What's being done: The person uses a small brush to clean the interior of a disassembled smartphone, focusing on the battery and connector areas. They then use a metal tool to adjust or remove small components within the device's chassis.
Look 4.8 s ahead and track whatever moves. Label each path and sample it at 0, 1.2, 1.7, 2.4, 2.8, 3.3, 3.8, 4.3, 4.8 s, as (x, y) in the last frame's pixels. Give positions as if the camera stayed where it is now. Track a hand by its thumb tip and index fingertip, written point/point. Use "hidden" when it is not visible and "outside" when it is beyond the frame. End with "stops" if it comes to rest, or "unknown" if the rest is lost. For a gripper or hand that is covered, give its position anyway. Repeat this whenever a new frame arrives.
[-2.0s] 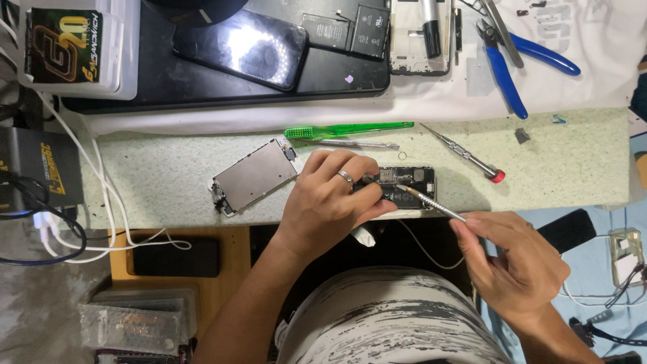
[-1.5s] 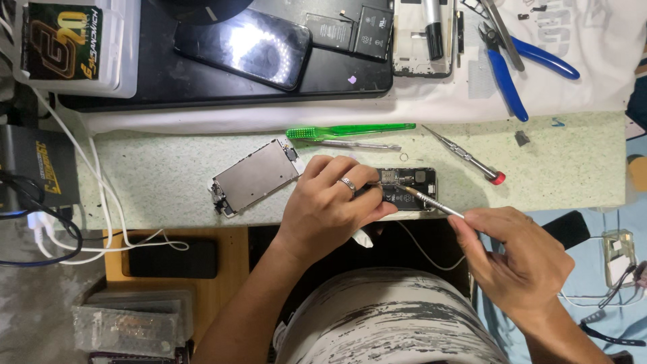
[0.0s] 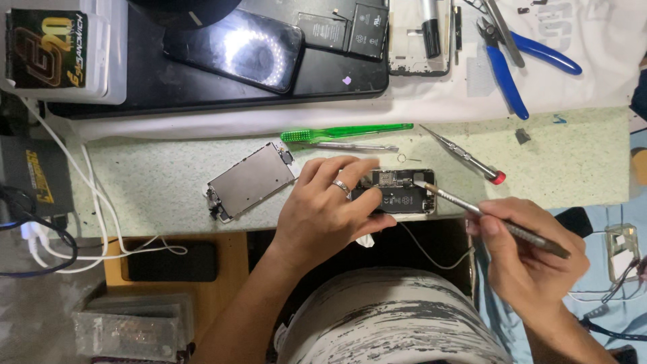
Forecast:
small metal-handled brush: (487, 217) (448, 241) (433, 238) (432, 236) (429, 240) (424, 234) (440, 230) (441, 238) (445, 237)
left hand: (394, 223)/(366, 204) (395, 226)/(384, 205) (396, 225)/(375, 202) stops
right hand: (483, 218)/(481, 204) (447, 247)/(453, 234) (434, 245)/(443, 231) (428, 246)/(436, 231) (423, 244)/(432, 230) (418, 240)/(426, 227) (437, 233)/(441, 220) (439, 239)/(445, 226) (442, 242)/(445, 226)

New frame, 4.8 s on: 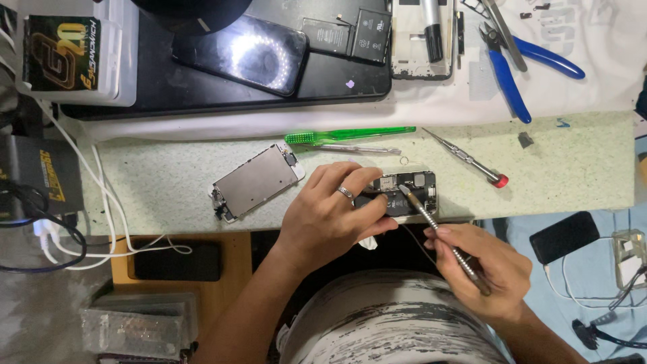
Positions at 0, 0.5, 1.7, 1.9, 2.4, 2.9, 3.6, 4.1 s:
small metal-handled brush: (443, 237) (443, 244) (445, 246) (443, 245) (449, 232) (474, 213) (490, 149) (485, 147)
left hand: (392, 227)/(374, 203) (394, 228)/(380, 204) (393, 227)/(381, 209) (393, 227)/(381, 207) (391, 226)/(373, 200) (389, 223)/(393, 189) (391, 224)/(388, 192) (388, 223)/(379, 172)
right hand: (440, 242)/(443, 226) (440, 249)/(443, 232) (437, 248)/(446, 232) (436, 246)/(444, 231) (444, 234)/(449, 217) (472, 219)/(473, 206) (507, 165)/(505, 154) (504, 163)/(499, 156)

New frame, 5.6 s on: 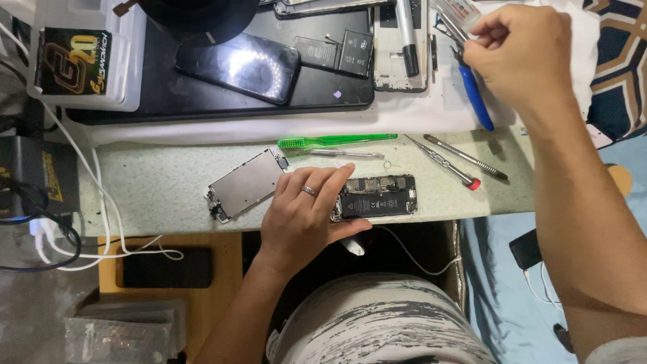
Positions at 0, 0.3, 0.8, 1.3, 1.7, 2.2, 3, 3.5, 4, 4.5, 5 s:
curved metal tweezers: (458, 27) (477, 45) (437, 182) (482, 186) (449, 189) (411, 150) (445, 209) (435, 200) (436, 189) (422, 170) (444, 180)
left hand: (368, 225)/(347, 165) (368, 222)/(347, 163) (367, 227)/(341, 160) (368, 227)/(349, 193) (368, 227)/(346, 209) (364, 228)/(342, 212) (369, 229)/(351, 197) (365, 228)/(353, 216) stops
right hand: (475, 41)/(477, 31) (492, 54)/(491, 50) (461, 179)/(449, 168) (486, 179)/(493, 173) (457, 182)/(464, 169) (411, 141)/(414, 139) (453, 202)/(462, 192) (441, 188)/(448, 178) (444, 175)/(450, 164) (429, 159)/(433, 156) (460, 164)/(463, 153)

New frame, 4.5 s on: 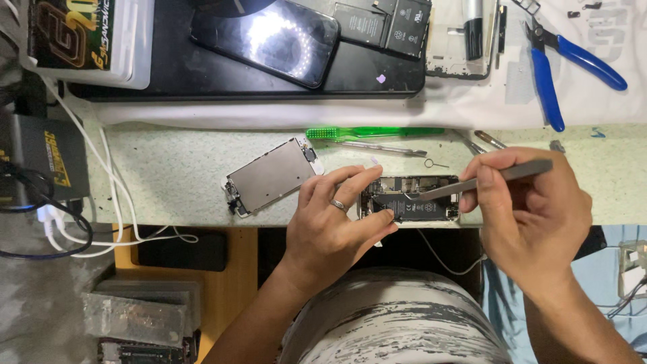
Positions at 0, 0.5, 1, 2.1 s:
small metal-handled brush: (494, 143) (494, 143) (494, 143) (539, 170)
opened smartphone chassis with battery: (409, 198) (412, 204) (418, 210) (413, 206)
curved metal tweezers: (477, 182) (502, 195) (412, 159) (377, 147)
right hand: (486, 168)/(492, 164) (526, 178)/(530, 164) (435, 167)/(435, 162) (527, 171)/(536, 167)

